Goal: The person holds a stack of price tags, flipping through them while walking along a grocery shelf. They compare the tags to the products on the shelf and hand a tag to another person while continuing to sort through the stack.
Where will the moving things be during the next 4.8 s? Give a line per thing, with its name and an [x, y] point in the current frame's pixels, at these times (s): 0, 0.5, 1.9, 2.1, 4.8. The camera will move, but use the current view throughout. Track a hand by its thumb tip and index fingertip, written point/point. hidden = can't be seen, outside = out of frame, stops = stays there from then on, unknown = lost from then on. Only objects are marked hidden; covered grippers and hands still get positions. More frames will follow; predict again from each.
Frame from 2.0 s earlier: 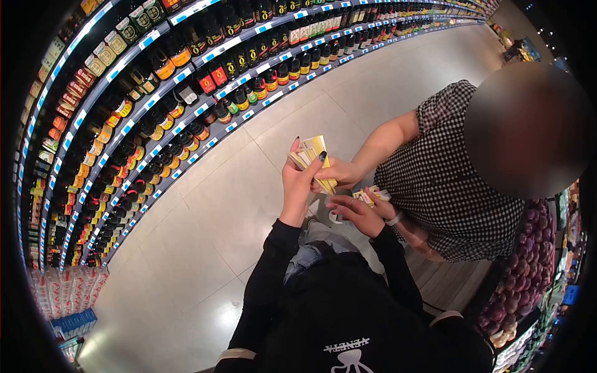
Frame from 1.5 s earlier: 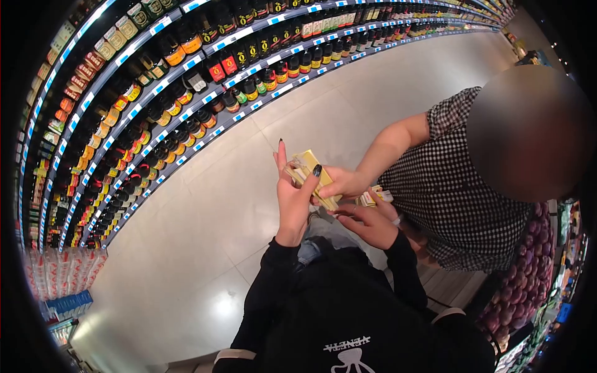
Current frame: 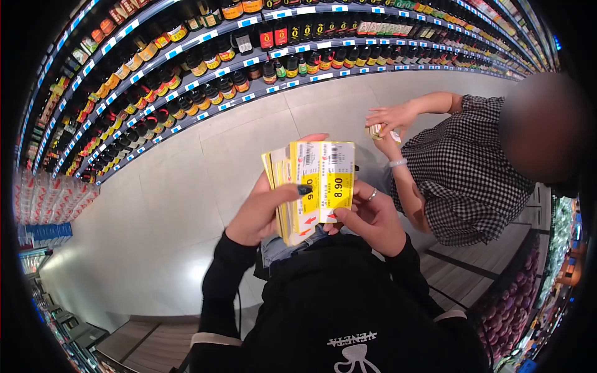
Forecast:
stack of yellow and white price tags: [310, 189] [279, 184] [256, 152] [287, 120] outside
left hand: [303, 191]/[315, 144] [278, 181]/[300, 159] [250, 144]/[276, 135] [286, 111]/[303, 115] outside
right hand: [338, 214]/[331, 197] [346, 205]/[338, 219] [302, 162]/[306, 177] [332, 132]/[335, 142] unknown

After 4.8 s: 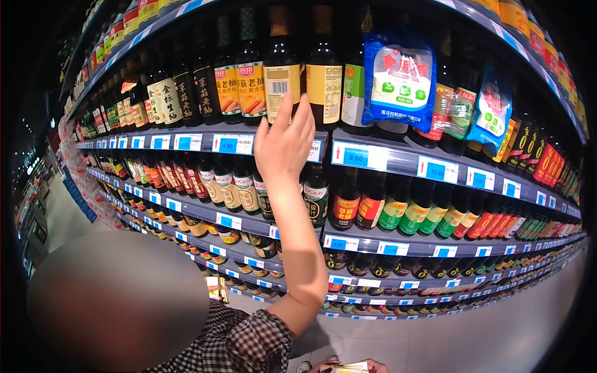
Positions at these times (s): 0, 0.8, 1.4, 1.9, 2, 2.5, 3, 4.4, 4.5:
stack of yellow and white price tags: [347, 368] [340, 350] [339, 332] [332, 320] [335, 329] [359, 351] [369, 369] stops
left hand: [324, 327]/[332, 318] outside/[333, 356] [333, 355]/[323, 332] [280, 68]/[283, 38] [282, 52]/[286, 25] [349, 334]/[353, 321] [355, 369]/[356, 351] [339, 371]/[352, 350] [338, 370]/[353, 352]
right hand: [270, 115]/[294, 88] [264, 132]/[285, 96] [268, 133]/[287, 101] [331, 291]/[344, 275] [358, 356]/[362, 345] [374, 345]/[378, 328] [395, 367]/[398, 348] outside outside

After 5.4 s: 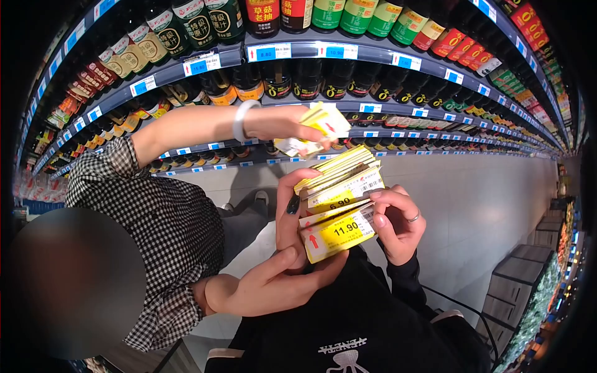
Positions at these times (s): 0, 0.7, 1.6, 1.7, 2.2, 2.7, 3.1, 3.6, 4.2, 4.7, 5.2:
stack of yellow and white price tags: [340, 203] [323, 185] [300, 198] [296, 199] [296, 206] [300, 208] [298, 208] [299, 207] [313, 209] [327, 216] [328, 266]
left hand: [292, 203]/[322, 177] [311, 194]/[332, 165] [285, 206]/[303, 192] [284, 217]/[308, 206] [291, 157]/[269, 116] [300, 138]/[281, 104] [310, 211]/[290, 178] [283, 218]/[289, 180] [292, 203]/[279, 183] [302, 216]/[300, 206] [302, 264]/[305, 249]
right hand: [373, 218]/[373, 195] [337, 202]/[348, 165] [312, 214]/[313, 175] [313, 212]/[313, 175] [323, 202]/[322, 172] [326, 205]/[323, 176] [328, 203]/[329, 173] [334, 198]/[330, 172] [336, 202]/[331, 180] [339, 224]/[348, 191] [339, 272]/[359, 242]

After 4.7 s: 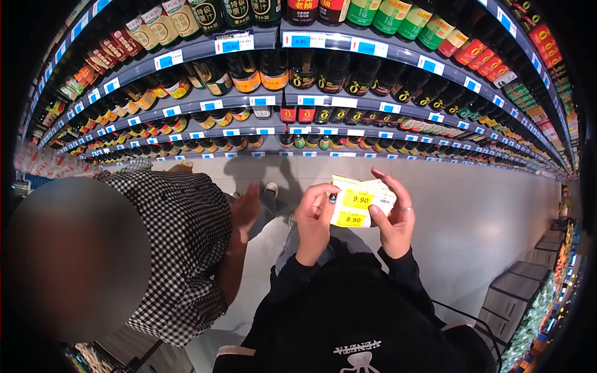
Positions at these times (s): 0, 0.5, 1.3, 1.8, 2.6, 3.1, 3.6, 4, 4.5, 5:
stack of yellow and white price tags: [360, 201] [353, 254] outside outside outside outside outside outside [494, 366] [509, 347]
left hand: [334, 200]/[333, 190] [327, 251]/[331, 236] outside/[309, 368] outside outside outside outside outside [495, 361]/[494, 360] [509, 344]/[511, 343]
right hand: [372, 209]/[383, 178] [364, 261]/[385, 231] outside/[339, 359] outside outside outside outside outside [494, 369]/[495, 368] unknown

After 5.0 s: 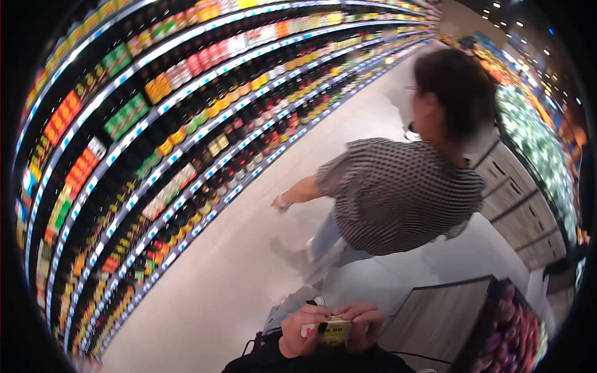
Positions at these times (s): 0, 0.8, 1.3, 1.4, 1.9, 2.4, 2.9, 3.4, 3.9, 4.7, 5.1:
stack of yellow and white price tags: [328, 330] [291, 166] [332, 106] [338, 100] [302, 103] [271, 94] [314, 74] [377, 64] [398, 56] [407, 50] [410, 51]
left hand: [319, 324]/[321, 317] [285, 165]/[284, 161] [324, 107]/[323, 107] [331, 100]/[330, 101] [296, 105]/[294, 108] [263, 94]/[262, 101] [306, 72]/[305, 77] [369, 61]/[369, 64] [393, 54]/[394, 55] [402, 48]/[402, 50] [405, 50]/[405, 51]

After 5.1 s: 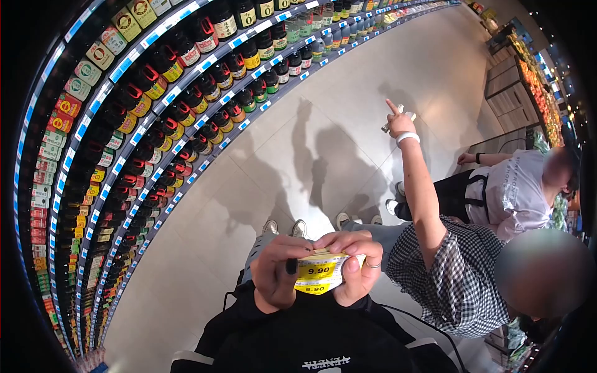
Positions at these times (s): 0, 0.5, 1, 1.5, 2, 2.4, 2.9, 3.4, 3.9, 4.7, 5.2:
stack of yellow and white price tags: [322, 271] [336, 268] [333, 281] [331, 290] [332, 297] [338, 299] [336, 305] [340, 301] [341, 288] [320, 268] [303, 271]
left hand: [292, 261]/[300, 250] [305, 259]/[313, 248] [302, 272]/[311, 261] [304, 282]/[313, 270] [309, 289]/[315, 278] [320, 293]/[327, 281] [319, 298]/[325, 287] [317, 296]/[322, 284] [314, 273]/[318, 270] [301, 263]/[298, 246] [280, 285]/[244, 232]
right hand: [353, 262]/[347, 251] [367, 259]/[360, 247] [364, 270]/[358, 258] [366, 279]/[359, 267] [370, 286]/[362, 272] [380, 292]/[371, 276] [378, 298]/[368, 282] [377, 293]/[368, 278] [370, 283]/[363, 266] [333, 267]/[347, 238] [321, 267]/[330, 240]

